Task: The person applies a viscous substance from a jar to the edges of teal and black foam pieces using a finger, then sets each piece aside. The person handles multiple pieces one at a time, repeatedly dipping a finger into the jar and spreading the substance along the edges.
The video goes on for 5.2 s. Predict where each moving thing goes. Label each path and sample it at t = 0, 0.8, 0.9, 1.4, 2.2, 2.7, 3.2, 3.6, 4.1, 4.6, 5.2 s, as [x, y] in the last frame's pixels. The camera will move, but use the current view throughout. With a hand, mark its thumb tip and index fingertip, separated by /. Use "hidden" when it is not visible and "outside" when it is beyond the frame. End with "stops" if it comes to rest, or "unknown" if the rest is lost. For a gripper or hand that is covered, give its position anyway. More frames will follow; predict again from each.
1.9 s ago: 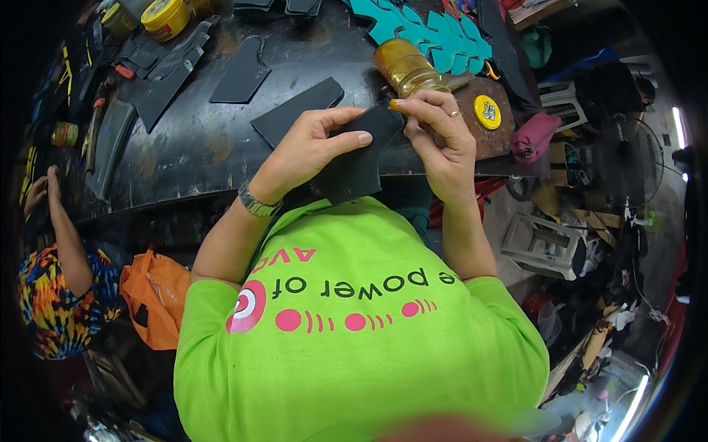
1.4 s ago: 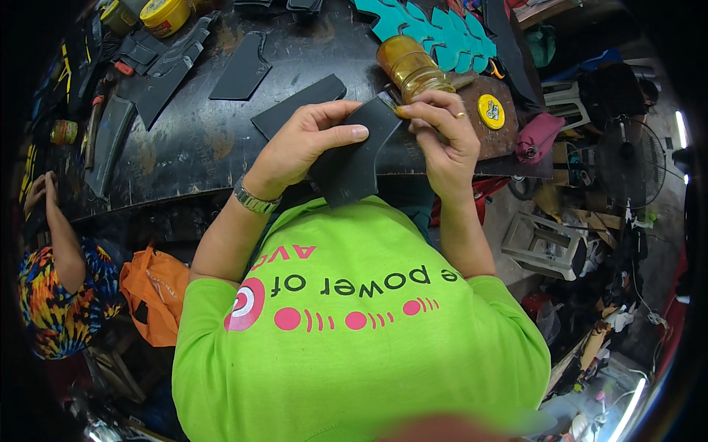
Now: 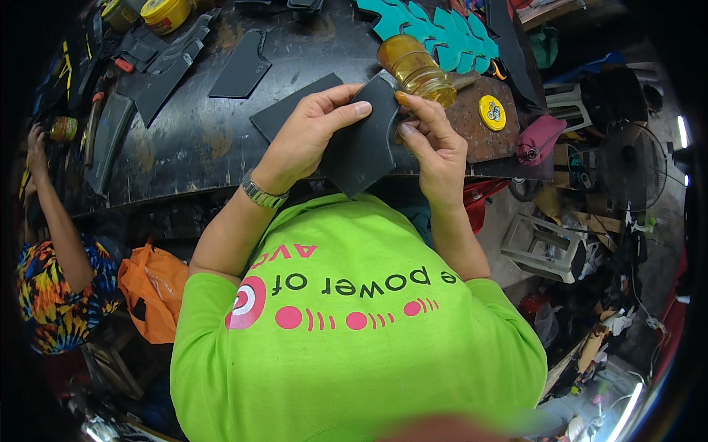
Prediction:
black foam piece: [363, 141] [346, 144] [339, 142] [224, 87] [227, 77] stops
black foam piece: [283, 109] [283, 109] [283, 109] [283, 109] [316, 103] [326, 132] [330, 165] [319, 152] [352, 154] [348, 155] [356, 169]
left hand: [365, 106]/[380, 93] [352, 93]/[367, 83] [346, 90]/[362, 81] [223, 59]/[221, 47] [322, 113]/[314, 80] [334, 100]/[337, 94] [357, 123]/[357, 124] [335, 102]/[348, 106] [358, 112]/[360, 115] [355, 117]/[361, 121] [375, 125]/[380, 129]
right hand: [401, 131]/[401, 95] [388, 153]/[373, 134] [390, 158]/[375, 140] [435, 130]/[452, 87] [438, 122]/[447, 89] [402, 133]/[398, 93] [395, 127]/[368, 103] [409, 130]/[397, 118] [445, 130]/[427, 112] [448, 146]/[431, 111] [410, 130]/[391, 108]

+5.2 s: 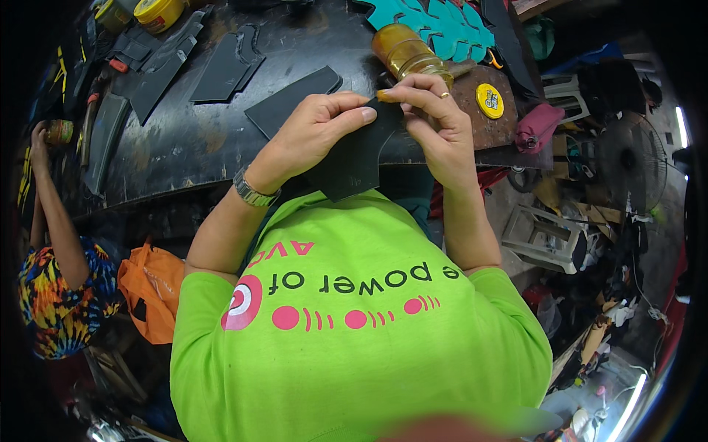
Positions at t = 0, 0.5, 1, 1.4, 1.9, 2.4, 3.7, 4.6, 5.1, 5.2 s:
black foam piece: [352, 155] [344, 141] [329, 136] [270, 118] [204, 90] [210, 77] stops
black foam piece: [283, 105] [283, 105] [283, 105] [283, 105] [283, 105] [283, 105] [344, 147] [342, 134] [337, 125] [335, 125]
left hand: [371, 113]/[376, 118] [358, 92]/[373, 99] [354, 81]/[366, 87] [304, 61]/[314, 57] [209, 56]/[207, 52] [291, 83]/[282, 64] [366, 110]/[367, 104] [353, 89]/[365, 88] [352, 78]/[361, 74] [350, 75]/[360, 73]
right hand: [406, 117]/[387, 95] [401, 118]/[391, 101] [383, 143]/[365, 128] [400, 152]/[383, 144] [396, 126]/[398, 90] [437, 141]/[426, 118] [408, 113]/[387, 86] [398, 114]/[393, 94] [377, 144]/[359, 127] [375, 146]/[359, 132]

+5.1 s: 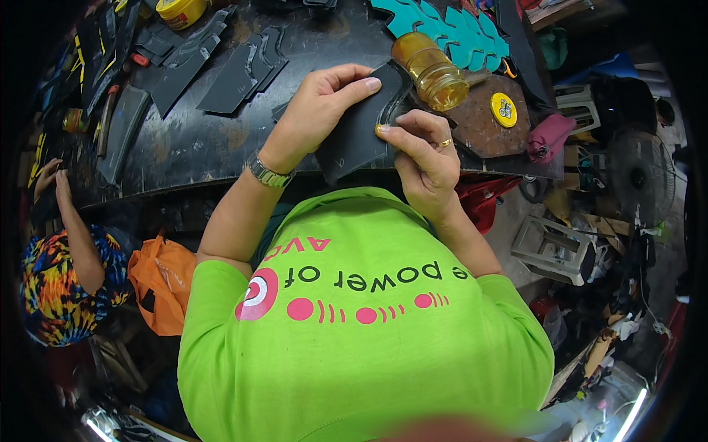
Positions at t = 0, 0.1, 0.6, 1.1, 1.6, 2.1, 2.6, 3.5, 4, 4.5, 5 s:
black foam piece: [360, 127] [358, 127] [219, 100] [222, 96] [226, 90] stops
black foam piece: [280, 112] [280, 112] [280, 112] [280, 112] [340, 91] [342, 106] [364, 149] [364, 130] [369, 134] [362, 131] [346, 126]
left hand: [373, 83]/[382, 80] [371, 81]/[381, 79] [218, 63]/[215, 58] [242, 56]/[227, 38] [340, 107]/[330, 74] [349, 81]/[346, 75] [387, 113]/[386, 112] [370, 90]/[378, 92] [374, 86]/[381, 92] [368, 82]/[375, 90] [353, 75]/[364, 78]
right hand: [395, 148]/[380, 131] [394, 150]/[380, 135] [413, 133]/[427, 101] [439, 127]/[438, 103] [446, 137]/[443, 97] [516, 132]/[539, 114] [428, 119]/[412, 99] [432, 124]/[423, 104] [407, 131]/[399, 97] [399, 146]/[383, 127] [396, 158]/[381, 144]

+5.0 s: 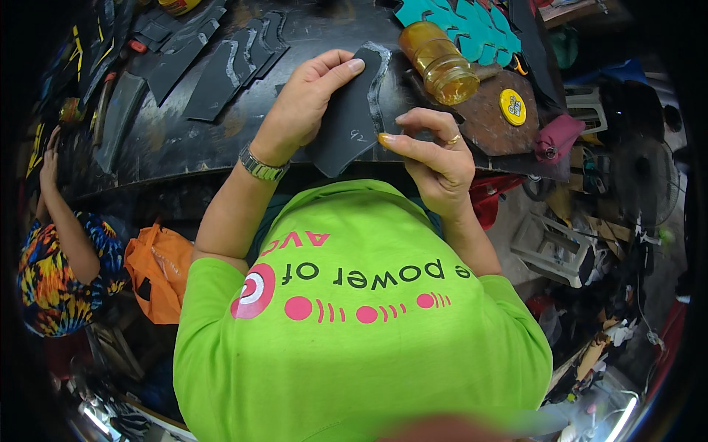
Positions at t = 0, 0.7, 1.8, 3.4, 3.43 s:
black foam piece: [347, 119] [203, 102] stops
black foam piece: [293, 91] [293, 91] [360, 124] [359, 116] [358, 117]
left hand: [358, 63]/[369, 66] [201, 64]/[198, 60] [372, 98]/[371, 95] [367, 73]/[378, 78] [367, 73]/[378, 78]
right hand: [400, 153]/[385, 138] [452, 121]/[463, 91] [471, 141]/[462, 114] [404, 139]/[382, 112] [404, 139]/[381, 114]

